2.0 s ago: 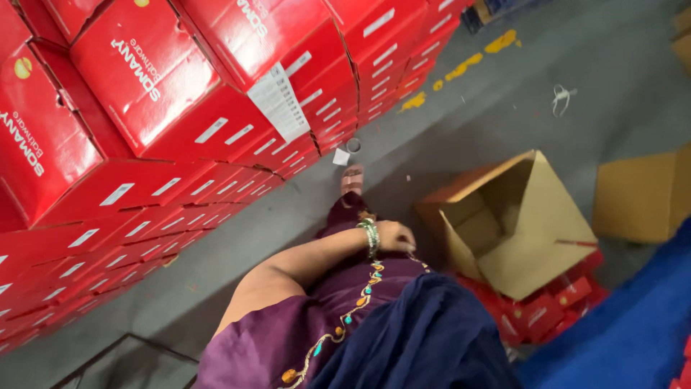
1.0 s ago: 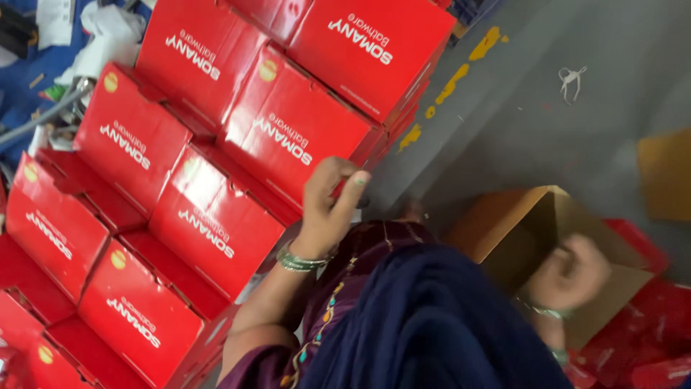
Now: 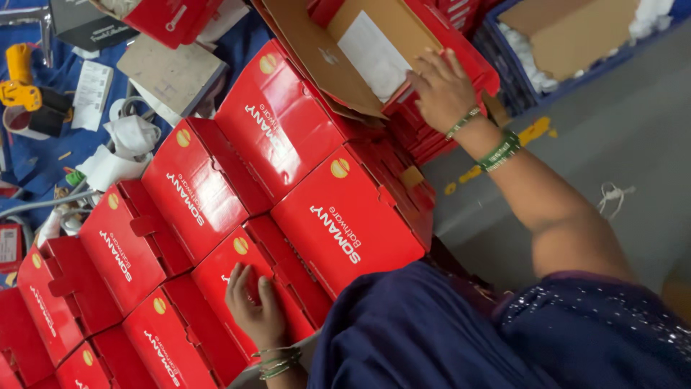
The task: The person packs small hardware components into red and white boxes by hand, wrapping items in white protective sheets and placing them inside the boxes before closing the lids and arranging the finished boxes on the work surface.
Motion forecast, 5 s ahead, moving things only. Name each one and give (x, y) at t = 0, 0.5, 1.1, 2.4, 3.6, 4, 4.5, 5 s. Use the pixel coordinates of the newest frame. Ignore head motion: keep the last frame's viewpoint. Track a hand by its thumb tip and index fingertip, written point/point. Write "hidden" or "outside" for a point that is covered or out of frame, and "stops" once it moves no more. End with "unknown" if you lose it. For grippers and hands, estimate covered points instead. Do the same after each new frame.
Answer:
large red Somany box with hinged lid: (373, 56) (369, 46) (664, 145) outside outside outside outside outside
left hand: (264, 277)/(248, 267) (262, 274)/(248, 266) (327, 234)/(313, 217) outside (652, 154)/outside (667, 157)/outside outside (497, 114)/(549, 86)
right hand: (422, 97)/(411, 72) (423, 91)/(411, 85) (620, 209)/(645, 187) outside outside outside (628, 334)/(688, 288) (683, 256)/outside

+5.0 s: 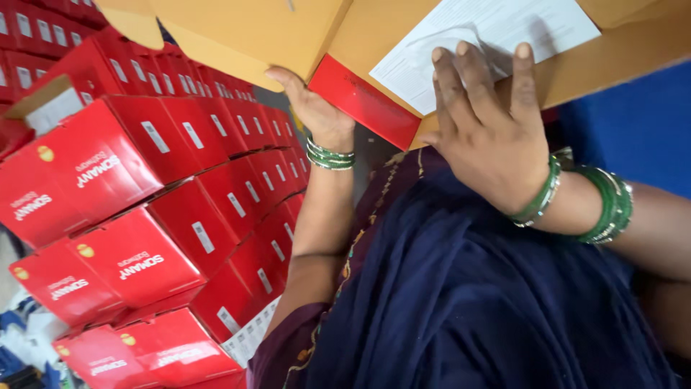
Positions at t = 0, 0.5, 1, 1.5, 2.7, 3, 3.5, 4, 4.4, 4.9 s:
large red Somany box with hinged lid: (453, 54) (437, 44) (440, 49) (448, 52) (455, 54) (463, 51) (466, 57) (474, 60) (480, 62) (485, 62)
left hand: (270, 78)/(297, 34) (230, 109)/(250, 64) (233, 117)/(251, 65) (233, 116)/(256, 66) (251, 110)/(274, 60) (255, 101)/(284, 56) (273, 89)/(296, 46) (286, 88)/(313, 52) (298, 80)/(327, 43) (300, 84)/(327, 47)
right hand: (432, 135)/(449, 69) (421, 129)/(441, 88) (423, 136)/(443, 99) (428, 132)/(443, 92) (453, 123)/(453, 86) (458, 123)/(459, 85) (460, 124)/(460, 94) (467, 125)/(471, 97) (462, 130)/(478, 99) (460, 127)/(471, 102)

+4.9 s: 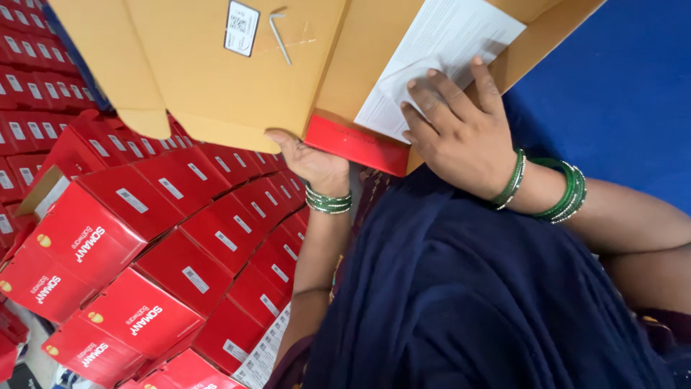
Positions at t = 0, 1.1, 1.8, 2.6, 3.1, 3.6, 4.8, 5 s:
large red Somany box with hinged lid: (416, 67) (614, 116) (442, 230) (424, 113) (313, 145) (202, 118) (105, 243) (105, 243)
left hand: (268, 136)/(281, 97) (369, 165)/(348, 122) (326, 171)/(325, 163) (293, 264)/(292, 259) (258, 306)/(226, 305) (286, 318)/(255, 311) (293, 262)/(264, 262) (296, 249)/(269, 250)
right hand: (410, 131)/(409, 107) outside (536, 147)/(522, 130) (555, 116)/(551, 103) (456, 102)/(445, 97) (267, 98)/(274, 101) (543, 249)/(544, 226) (575, 239)/(578, 220)

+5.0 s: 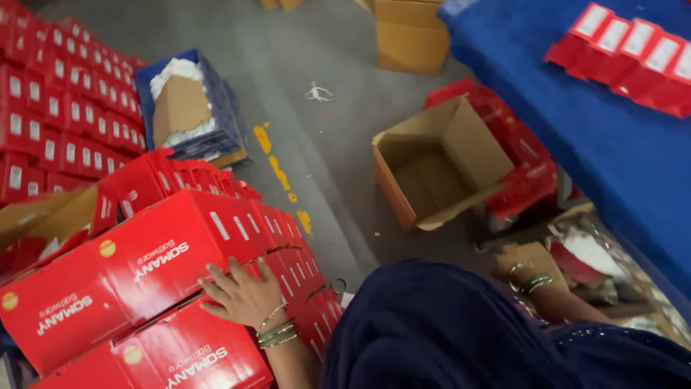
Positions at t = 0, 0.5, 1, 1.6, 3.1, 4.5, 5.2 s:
row of small closed red boxes: (632, 59) (632, 59) (632, 59) (632, 59) outside outside outside
left hand: (259, 261)/(230, 261) (325, 233)/(304, 229) (464, 246)/(462, 221) (463, 133)/(455, 90) (494, 7)/outside (578, 19)/(528, 22) outside
right hand: (483, 268)/(483, 254) (532, 256)/(535, 240) (585, 252)/(617, 229) (599, 196)/(634, 188) (563, 80)/(630, 91) (594, 47)/(642, 44) (592, 49)/(643, 44)

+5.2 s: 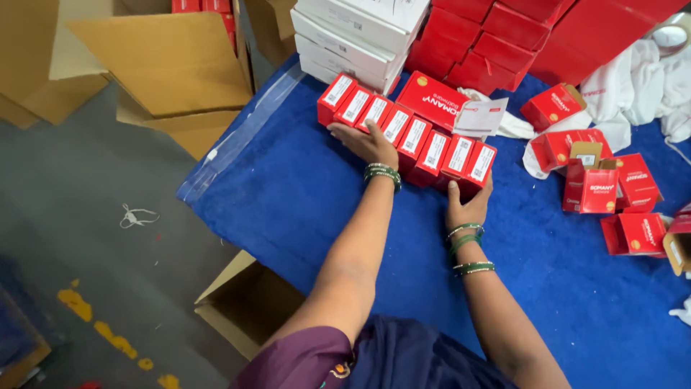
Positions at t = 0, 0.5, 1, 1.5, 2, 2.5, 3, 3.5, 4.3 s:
left hand: (366, 123)/(329, 129) (396, 133)/(359, 139) (432, 168)/(388, 161) (449, 241)/(435, 205) (433, 252)/(417, 205) (450, 286)/(434, 252) (450, 290)/(438, 256) (457, 293)/(441, 256) (453, 285)/(437, 251)
right hand: (452, 182)/(491, 167) (455, 181)/(493, 160) (456, 182)/(498, 161) (462, 271)/(486, 244) outside/(503, 379) outside outside outside outside

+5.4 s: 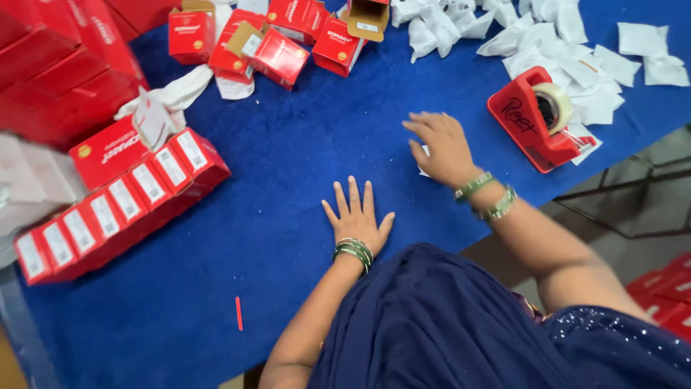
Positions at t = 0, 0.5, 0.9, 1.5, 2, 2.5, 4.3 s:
flat white packet: (425, 162) (448, 169) (448, 169) (448, 169) (448, 169) (424, 191) hidden
small open red box: (368, 16) (356, 23) (319, 140) stops
hardware part in white wrapping: (431, 38) (431, 38) (434, 16) (411, 132) (370, 199) (364, 192) hidden
left hand: (391, 215)/(365, 183) (390, 227)/(374, 196) (384, 218)/(379, 199) (386, 209)/(368, 183) (361, 196)/(361, 190) (360, 192)/(356, 177) (337, 195)/(348, 181)
right hand: (414, 145)/(407, 127) (362, 82)/(359, 65) (398, 49)/(415, 17) (416, 143)/(417, 124) (410, 159)/(424, 130) (431, 195)/(427, 179) unknown

